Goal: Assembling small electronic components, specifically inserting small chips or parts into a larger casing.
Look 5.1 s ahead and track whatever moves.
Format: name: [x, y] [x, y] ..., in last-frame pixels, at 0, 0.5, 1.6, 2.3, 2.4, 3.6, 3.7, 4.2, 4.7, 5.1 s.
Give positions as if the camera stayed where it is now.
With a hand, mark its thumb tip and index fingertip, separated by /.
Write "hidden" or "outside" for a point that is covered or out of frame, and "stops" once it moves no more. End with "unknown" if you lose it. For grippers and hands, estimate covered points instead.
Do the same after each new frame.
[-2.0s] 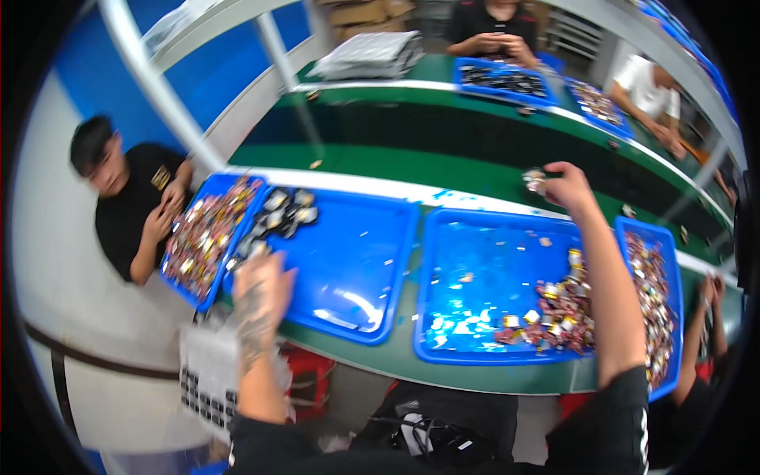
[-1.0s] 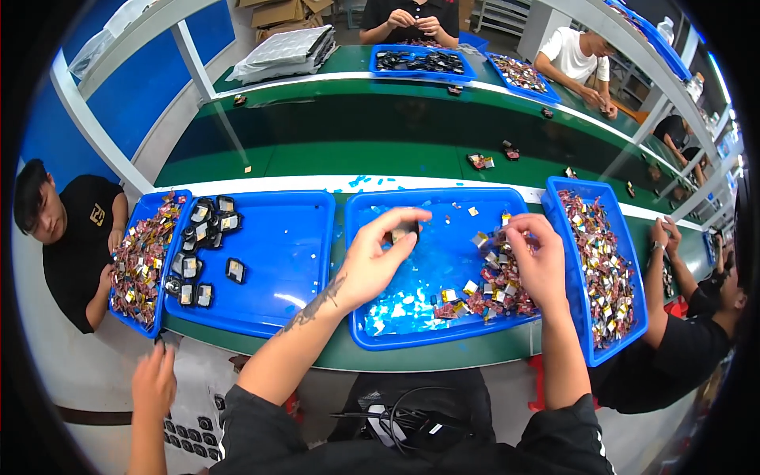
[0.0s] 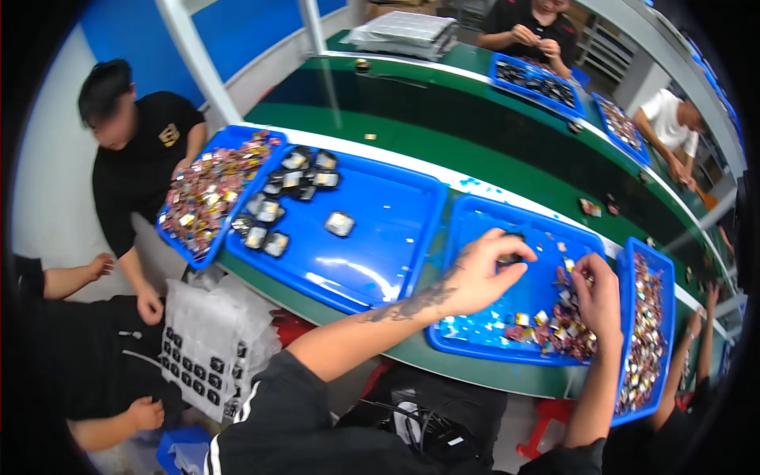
black square casing: [511, 248] [521, 266] [524, 289] [541, 274] [540, 275] [542, 275] [535, 283] [535, 301] [534, 318] [534, 294]
small circuit board with wires: [579, 278] [539, 302] [537, 298] [530, 291] [530, 292] [541, 306] [533, 310] [537, 310] [540, 310] [534, 305]
left hand: [521, 270]/[530, 259] [523, 303]/[528, 291] [522, 292]/[537, 281] [518, 286]/[536, 258] [518, 286]/[537, 259] [517, 296]/[543, 289] [513, 299]/[540, 291] [530, 324]/[546, 311] [527, 312]/[527, 316] [521, 311]/[533, 288]
right hand: [576, 276]/[580, 275] [539, 301]/[542, 294] [540, 299]/[539, 297] [534, 293]/[540, 285] [534, 293]/[540, 284] [535, 317]/[540, 306] [532, 318]/[535, 307] [560, 320]/[559, 318] [544, 318]/[550, 310] [533, 310]/[555, 295]

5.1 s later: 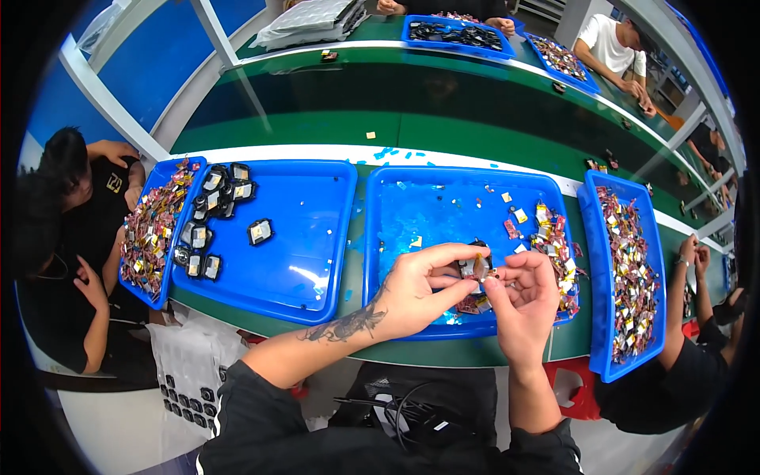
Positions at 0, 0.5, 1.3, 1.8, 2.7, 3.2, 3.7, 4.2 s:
black square casing: [475, 265] [472, 262] [495, 252] [481, 125] [494, 140] stops
black square casing: [260, 232] [260, 232] [260, 232] [263, 232] [428, 204] [468, 223] [460, 233] [452, 243]
small circuit board with wires: [484, 274] [460, 275] [489, 267] [473, 120] [548, 143] stops
small circuit board with wires: hidden hidden hidden hidden [514, 221] [506, 230] [497, 240] [484, 252]
left hand: [471, 283]/[480, 255] [473, 284]/[479, 240] [484, 271]/[492, 233] [278, 236]/[264, 211] [432, 186]/[442, 181] [496, 264]/[493, 245] [512, 288]/[507, 279] [477, 263]/[474, 257]
right hand: [486, 280]/[509, 258] [482, 276]/[506, 257] [507, 262]/[519, 230] [480, 137]/[492, 121] [517, 206]/[526, 202] [528, 244]/[531, 236] [530, 271]/[528, 268] [494, 242]/[498, 218]

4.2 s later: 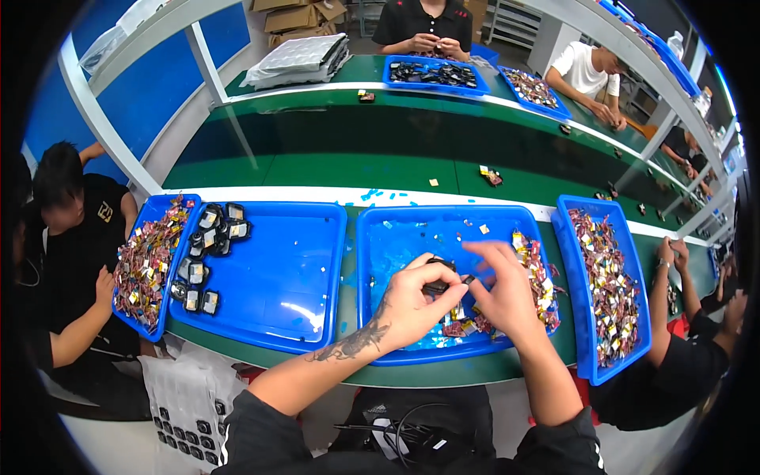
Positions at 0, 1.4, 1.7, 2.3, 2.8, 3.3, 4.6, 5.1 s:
black square casing: [437, 275] [419, 254] [433, 264] [444, 263] [466, 272] [474, 275] [450, 309] [478, 289]
small circuit board with wires: [467, 281] [493, 297] [481, 307] [477, 298] [466, 286] [471, 287] [480, 302] [482, 295]
left hand: [461, 291]/[457, 287] [444, 280]/[442, 257] [448, 276]/[441, 239] [441, 264]/[445, 246] [458, 292]/[465, 261] [460, 296]/[471, 266] [465, 312]/[469, 305] [467, 304]/[475, 275]
right hand: [475, 271]/[477, 249] [496, 308]/[499, 292] [481, 311]/[483, 300] [474, 305]/[474, 290] [470, 288]/[474, 279] [474, 290]/[477, 287] [490, 312]/[493, 303] [479, 299]/[497, 281]

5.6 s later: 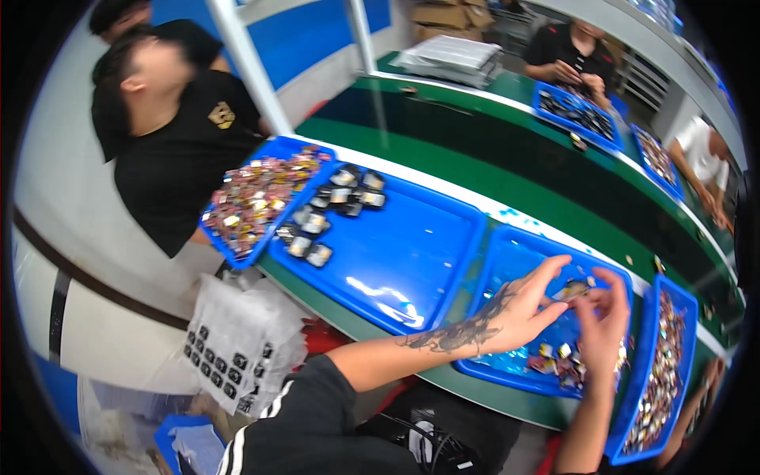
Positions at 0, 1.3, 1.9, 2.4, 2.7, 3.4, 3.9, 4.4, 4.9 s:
black square casing: [575, 292] [657, 254] stops
black square casing: hidden [333, 259] [536, 257] [536, 278] [543, 274] [543, 301] [533, 319] [531, 295] [542, 305]
small circuit board with wires: [575, 297] [653, 248] stops
small circuit board with wires: hidden [589, 314] [599, 327] [560, 321] [563, 313] [549, 323] [546, 326] [551, 316] [567, 321]
left hand: [562, 302]/[567, 266] [335, 259]/[338, 245] [540, 254]/[535, 245] [540, 270]/[542, 267] [553, 302]/[557, 294] [541, 323]/[543, 315] [528, 325]/[537, 323] [542, 318]/[543, 310] [549, 318]/[562, 305]
right hand: [579, 299]/[594, 270] [591, 317]/[592, 310] [600, 327]/[604, 321] [570, 324]/[575, 314] [566, 318]/[572, 308] [559, 313]/[553, 319] [550, 323]/[546, 327] [571, 296]/[573, 293] [571, 316]/[572, 313]

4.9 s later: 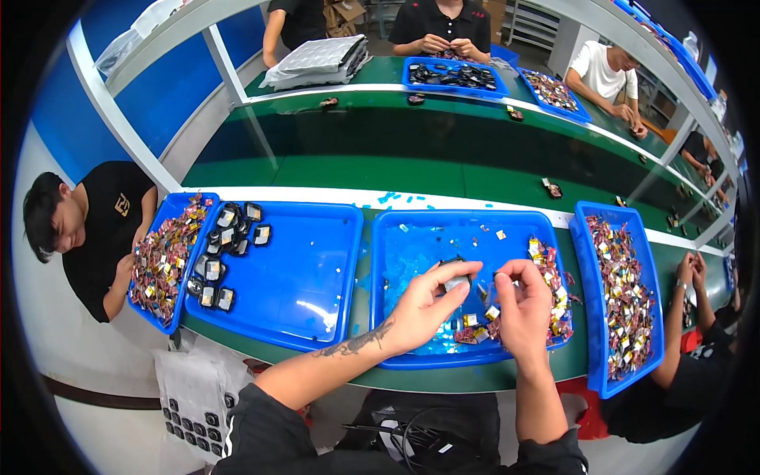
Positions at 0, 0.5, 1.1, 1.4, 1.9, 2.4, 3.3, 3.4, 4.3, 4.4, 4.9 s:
black square casing: [455, 279] [462, 274] [469, 278] [472, 278] [476, 282] [473, 279] [475, 301] [474, 301] [481, 295] [476, 291] [480, 186]
small circuit board with wires: [489, 286] [464, 301] [465, 294] [470, 293] [476, 294] [474, 304] [476, 307] [475, 308] [469, 298] [464, 294] [475, 182]
left hand: [466, 290]/[478, 272] [461, 287]/[466, 247] [466, 297]/[476, 264] unknown
right hand: [492, 281]/[492, 276] [482, 288]/[483, 274] [478, 289]/[480, 283] [477, 289]/[480, 282] [482, 289]/[496, 281] [492, 306]/[495, 289] [489, 316]/[496, 305] [488, 315]/[495, 304] [489, 303]/[510, 260] [483, 302]/[505, 261] [491, 196]/[499, 172]

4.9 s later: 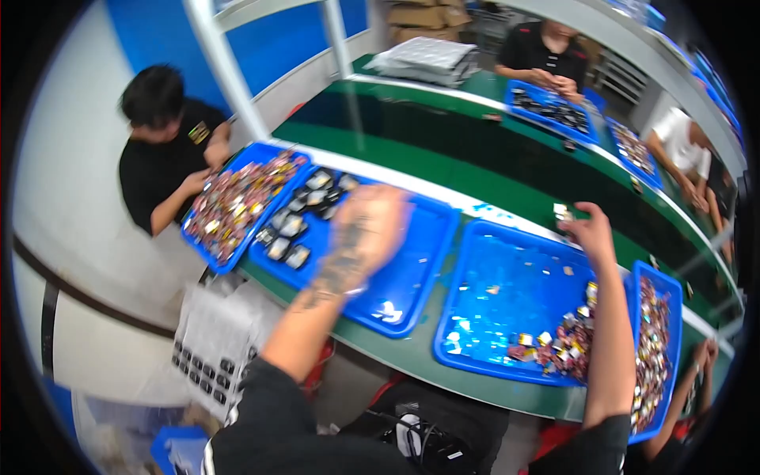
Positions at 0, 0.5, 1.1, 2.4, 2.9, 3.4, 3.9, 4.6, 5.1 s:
black square casing: [564, 217] [618, 233] stops
small circuit board with wires: [560, 213] [615, 227] stops
small circuit board with wires: hidden hidden hidden hidden hidden hidden [578, 329] [576, 322] [589, 301]
black square casing: hidden hidden hidden hidden hidden [349, 208] [515, 245] [505, 248] [527, 266]
black square casing: [360, 214] [371, 223] [400, 209] stops
left hand: [403, 214]/[402, 198] [364, 235]/[363, 222] [362, 242]/[357, 210] [342, 204]/[335, 184] [375, 213]/[364, 200] [355, 213]/[345, 206] [523, 241]/[523, 236] [515, 248]/[517, 243] [539, 309]/[552, 286]
right hand: [562, 229]/[573, 210] [589, 229]/[594, 216] [559, 330]/[569, 311] [608, 314]/[604, 313] [590, 324]/[590, 317] [578, 319]/[581, 311] [582, 337]/[583, 331] [581, 332]/[581, 322] [588, 312]/[593, 296]

